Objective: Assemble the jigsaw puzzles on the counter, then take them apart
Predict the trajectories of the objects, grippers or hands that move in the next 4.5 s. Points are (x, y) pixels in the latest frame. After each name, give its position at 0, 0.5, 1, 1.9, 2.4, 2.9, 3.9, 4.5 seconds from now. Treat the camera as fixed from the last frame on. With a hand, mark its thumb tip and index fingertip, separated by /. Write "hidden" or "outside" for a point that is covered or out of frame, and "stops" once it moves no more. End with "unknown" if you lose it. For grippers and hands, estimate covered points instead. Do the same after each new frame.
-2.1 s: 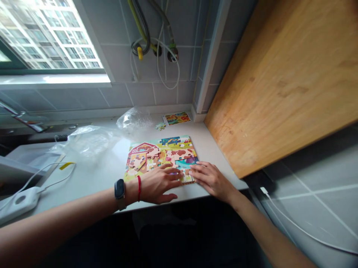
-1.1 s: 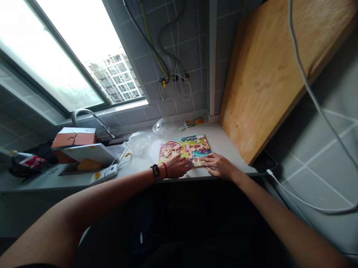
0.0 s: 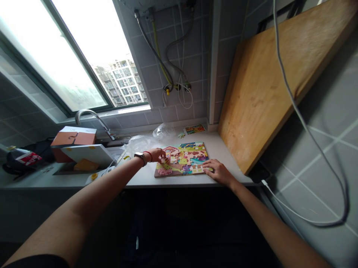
pink cow puzzle piece with small brown spots: (164, 160) (162, 161) (165, 158) (183, 188) (184, 187) (185, 184) (186, 185) (204, 168)
left hand: (161, 163)/(165, 158) (160, 164)/(161, 159) (166, 158)/(162, 158) (178, 184)/(174, 186) (181, 201)/(180, 189) (179, 196)/(182, 194) (177, 186)/(177, 190) (166, 178)/(168, 178)
right hand: (204, 169)/(201, 168) (204, 168)/(201, 169) (205, 166)/(201, 167) (188, 198)/(181, 182) (190, 197)/(186, 180) (189, 196)/(188, 180) (187, 189)/(188, 182) (202, 163)/(202, 161)

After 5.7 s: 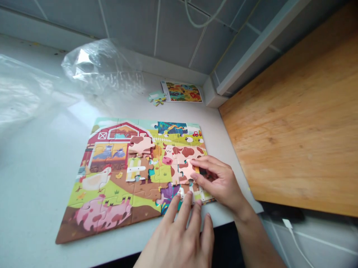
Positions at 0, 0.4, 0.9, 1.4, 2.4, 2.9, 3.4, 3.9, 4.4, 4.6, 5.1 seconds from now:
pink cow puzzle piece with small brown spots: (187, 170) (186, 170) (185, 169) (185, 171) (189, 170) (190, 171) (192, 170) (204, 166) (203, 169) (202, 168) (200, 168)
left hand: (204, 248)/(214, 216) (212, 243)/(208, 215) (214, 245)/(205, 214) (193, 231)/(196, 198) (182, 204)/(191, 179) (176, 200)/(183, 169) (179, 200)/(188, 162) (192, 214)/(203, 191) (209, 226)/(206, 214) stops
right hand: (193, 175)/(189, 163) (191, 179)/(187, 164) (189, 178)/(185, 166) (188, 178)/(185, 165) (196, 182)/(193, 167) (200, 184)/(195, 175) (201, 181)/(200, 174) (215, 176)/(212, 168) (214, 178)/(212, 158) (212, 178)/(207, 162) (210, 177)/(203, 166)

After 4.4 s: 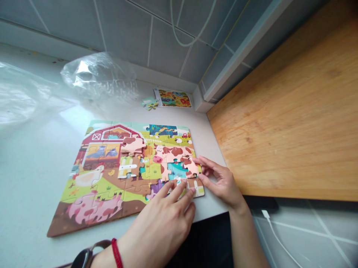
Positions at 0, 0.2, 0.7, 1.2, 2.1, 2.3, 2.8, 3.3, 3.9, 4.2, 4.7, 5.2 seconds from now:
left hand: (194, 217)/(193, 207) (196, 218)/(193, 207) (195, 217)/(192, 207) (199, 226)/(198, 203) (191, 196)/(184, 166) (192, 199)/(185, 167) (206, 232)/(207, 203) (168, 258)/(163, 228) (110, 205)/(126, 178) (101, 196)/(117, 171) (118, 180)/(126, 138) (121, 175)/(144, 131)
right hand: (200, 175)/(198, 156) (199, 174)/(193, 160) (197, 173)/(190, 163) (197, 174)/(188, 166) (194, 168)/(187, 161) (194, 168)/(188, 159) (206, 173)/(197, 167) unknown

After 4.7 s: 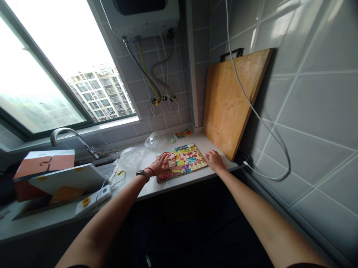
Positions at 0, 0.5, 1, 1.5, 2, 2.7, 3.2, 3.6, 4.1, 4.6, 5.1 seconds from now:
pink cow puzzle piece with large brown patches: (172, 156) hidden hidden hidden hidden (169, 160) (171, 167) (176, 190) (186, 223) (176, 211) (189, 221)
left hand: (170, 169)/(168, 154) (171, 168)/(173, 151) (170, 168)/(174, 158) (171, 159)/(170, 156) (172, 162)/(171, 155) (171, 162)/(170, 160) (174, 162)/(173, 165) (170, 194)/(174, 187) (181, 227)/(194, 232) (179, 221)/(182, 211) (183, 227)/(191, 232)
right hand: (205, 155)/(206, 157) (206, 155)/(206, 156) (206, 155)/(206, 156) (207, 156)/(207, 156) (207, 156)/(207, 156) (207, 156)/(206, 156) (208, 157)/(206, 157) (186, 194)/(182, 185) (188, 212)/(188, 210) (182, 212)/(182, 207) (188, 208)/(184, 208)

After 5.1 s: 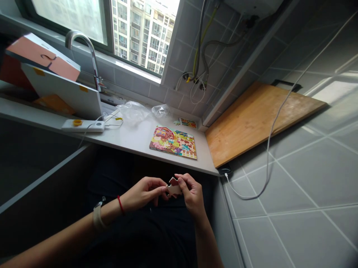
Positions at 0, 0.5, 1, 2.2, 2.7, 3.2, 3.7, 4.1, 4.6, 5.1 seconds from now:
pink cow puzzle piece with large brown patches: (174, 187) (170, 180) (172, 186) (186, 166) (183, 154) (191, 148) (188, 150) stops
left hand: (170, 189)/(171, 195) (166, 182)/(168, 188) (167, 187)/(170, 193) (158, 179)/(160, 177) (149, 166)/(151, 170) (150, 163)/(151, 168) (162, 158)/(162, 163) (176, 151)/(177, 153) (186, 155)/(188, 151) (186, 155)/(188, 152)
right hand: (179, 178)/(174, 177) (175, 192)/(177, 175) (175, 196)/(176, 178) (186, 171)/(188, 162) (181, 155)/(182, 149) (192, 149)/(193, 145) (190, 150)/(190, 145) (189, 151)/(189, 144) (195, 150)/(190, 148) (190, 150)/(187, 147)

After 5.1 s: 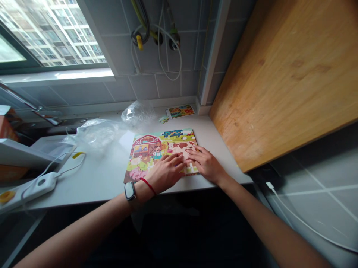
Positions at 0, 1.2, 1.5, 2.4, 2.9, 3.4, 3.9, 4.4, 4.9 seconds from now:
left hand: (184, 173)/(188, 165) (189, 191)/(193, 178) (190, 171)/(195, 162) (152, 170)/(156, 156) (153, 173)/(157, 159) (150, 177)/(156, 165) (146, 176)/(154, 165) (145, 176)/(152, 166) (150, 179)/(154, 167)
right hand: (190, 160)/(183, 157) (172, 243)/(155, 202) (182, 190)/(175, 158) (195, 154)/(191, 148) (194, 155)/(190, 150) stops

